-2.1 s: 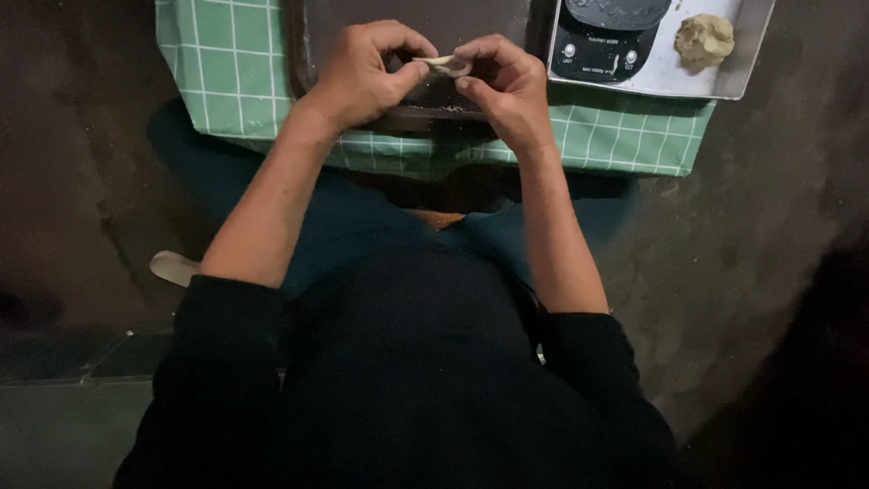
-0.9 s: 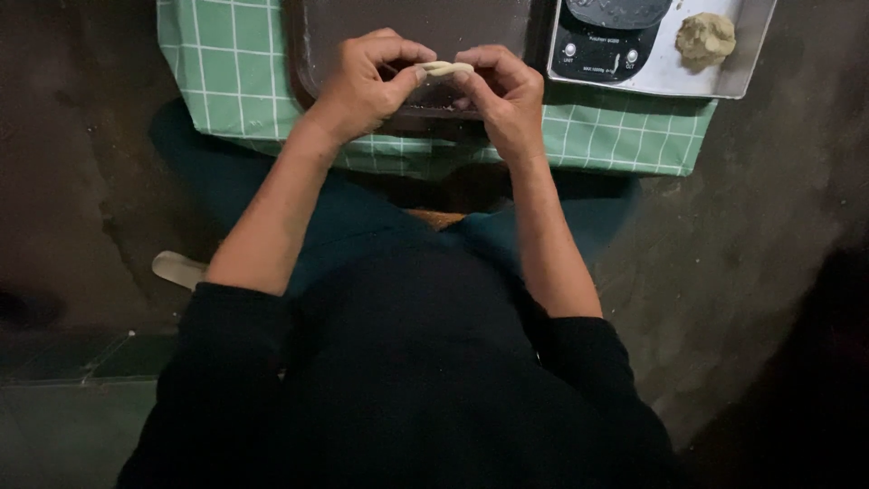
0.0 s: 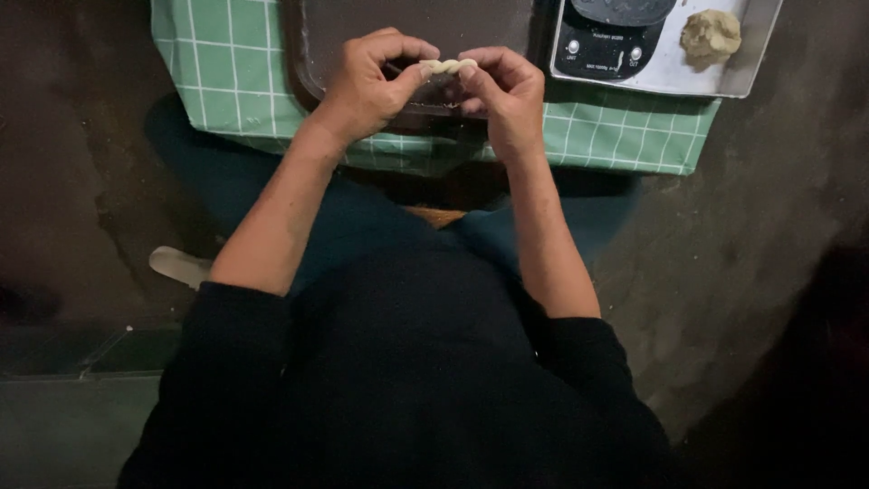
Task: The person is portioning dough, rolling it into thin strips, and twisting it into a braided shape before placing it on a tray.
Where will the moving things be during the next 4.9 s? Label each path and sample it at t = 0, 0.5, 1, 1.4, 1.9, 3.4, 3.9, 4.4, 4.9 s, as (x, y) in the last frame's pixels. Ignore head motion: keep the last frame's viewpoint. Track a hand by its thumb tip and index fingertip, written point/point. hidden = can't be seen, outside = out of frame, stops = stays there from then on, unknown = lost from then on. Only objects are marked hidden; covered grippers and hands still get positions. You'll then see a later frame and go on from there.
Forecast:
twisted dough strip: (448, 65) (449, 68) (442, 65) (436, 56) (431, 57) hidden hidden hidden outside
left hand: (427, 68)/(437, 56) (429, 71)/(438, 57) (426, 65)/(432, 55) (407, 52)/(417, 48) (416, 53)/(412, 46) outside outside (402, 12)/outside (389, 25)/(388, 7)
right hand: (465, 72)/(462, 63) (464, 83)/(464, 58) (464, 70)/(456, 67) (450, 62)/(453, 57) (459, 74)/(455, 57) (476, 60)/(479, 45) (477, 59)/(480, 46) (510, 68)/(509, 55) (672, 44)/(706, 50)

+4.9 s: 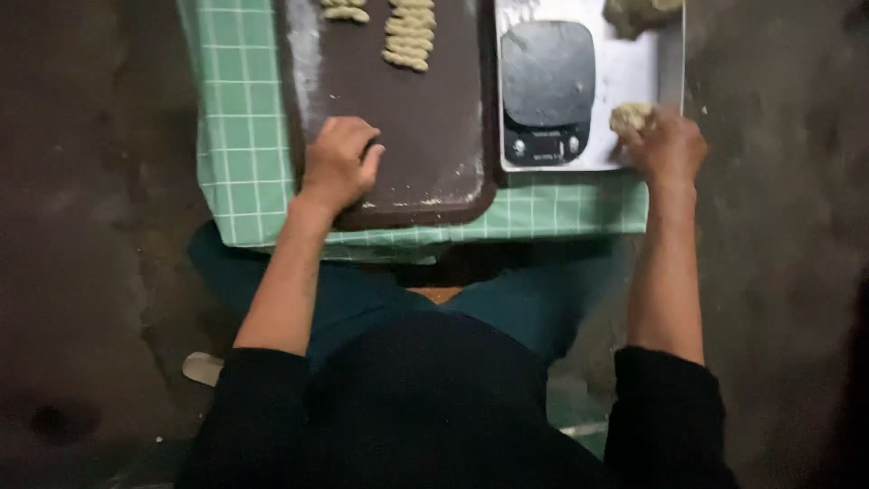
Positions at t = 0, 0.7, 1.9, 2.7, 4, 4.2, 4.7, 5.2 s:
small dough piece: hidden hidden (570, 91) (544, 99) stops
right hand: (617, 128)/(648, 129) (648, 132)/(656, 136) (567, 97)/(568, 95) (642, 143)/(665, 150) (660, 139)/(659, 135) (656, 129)/(655, 128) (640, 144)/(644, 140) (643, 133)/(646, 131)

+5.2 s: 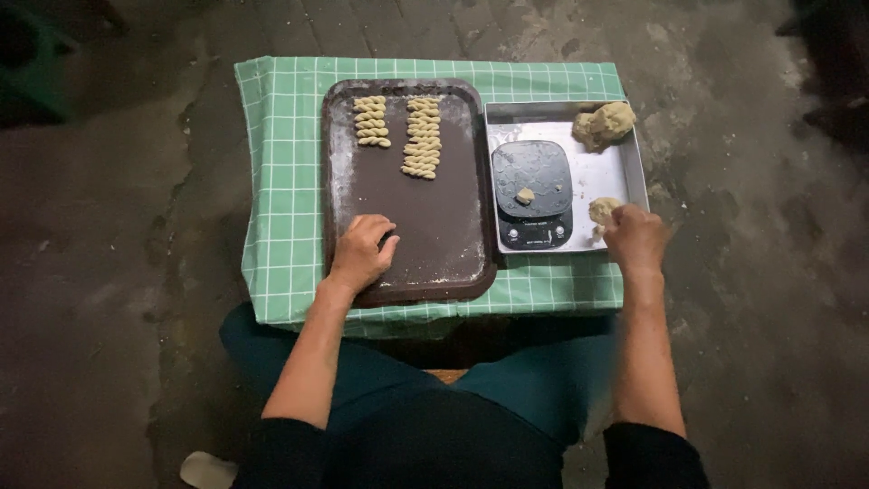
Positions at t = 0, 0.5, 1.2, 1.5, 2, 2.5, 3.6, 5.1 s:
small dough piece: (524, 196) (524, 196) (524, 197) (522, 200) (423, 236) (419, 235) stops
left hand: (395, 238)/(394, 228) (396, 238)/(394, 228) (396, 238)/(394, 228) (396, 237)/(395, 226) (427, 239)/(424, 227) (420, 235)/(420, 231) (419, 239)/(424, 231) (420, 237)/(423, 220)
right hand: (610, 218)/(612, 217) (542, 190)/(545, 186) (521, 196)/(531, 196) (516, 198)/(520, 199) (428, 237)/(424, 230) (423, 241)/(425, 232) (433, 242)/(428, 233) (433, 241)/(427, 235)

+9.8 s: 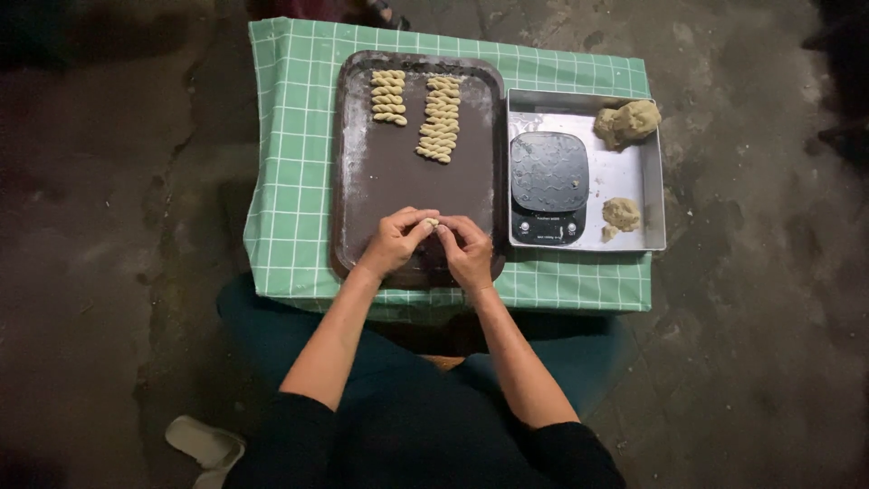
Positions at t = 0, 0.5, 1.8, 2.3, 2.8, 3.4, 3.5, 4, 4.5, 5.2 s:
left hand: (432, 223)/(439, 212) (432, 223)/(436, 209) (427, 223)/(437, 215) (426, 219)/(433, 211) (430, 228)/(432, 207) (424, 221)/(427, 201) (422, 223)/(427, 199) (429, 222)/(432, 219) (430, 224)/(434, 213) (431, 227)/(434, 205)

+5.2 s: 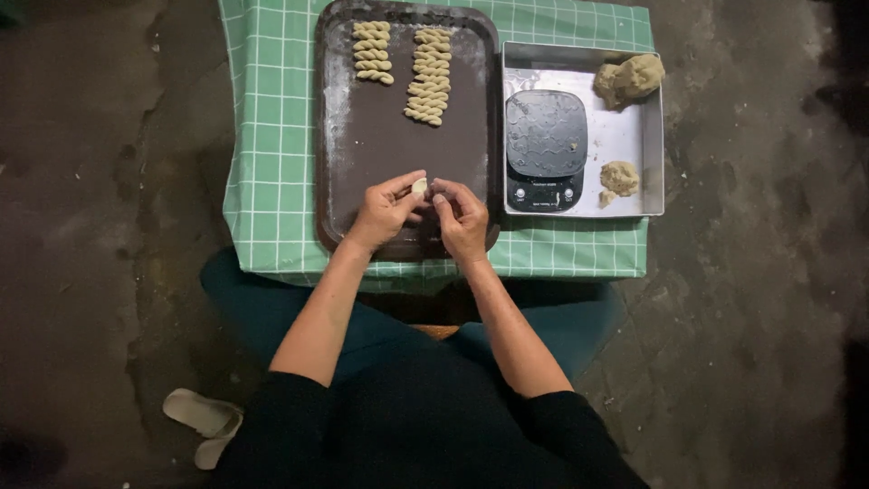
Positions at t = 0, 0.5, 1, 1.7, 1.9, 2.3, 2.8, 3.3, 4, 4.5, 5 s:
small dough piece: (420, 186) (409, 186) (416, 190) (428, 191) (431, 193) (440, 198) (437, 201) (438, 206) stops
left hand: (422, 196)/(424, 172) (418, 187)/(421, 181) (419, 192)/(418, 173) (426, 201)/(427, 185) (434, 200)/(433, 191) (434, 208)/(441, 206) (428, 211)/(440, 200) (438, 215)/(440, 200) (435, 213)/(430, 208) (426, 217)/(427, 213) (432, 219)/(434, 208)
right hand: (437, 195)/(432, 183) (437, 195)/(432, 185) (436, 195)/(432, 185) (435, 193)/(436, 188) (439, 193)/(439, 189) (435, 198)/(431, 197) (440, 197)/(436, 182) (435, 201)/(432, 192) (440, 204)/(434, 197) (429, 209)/(419, 207) (436, 208)/(427, 196)

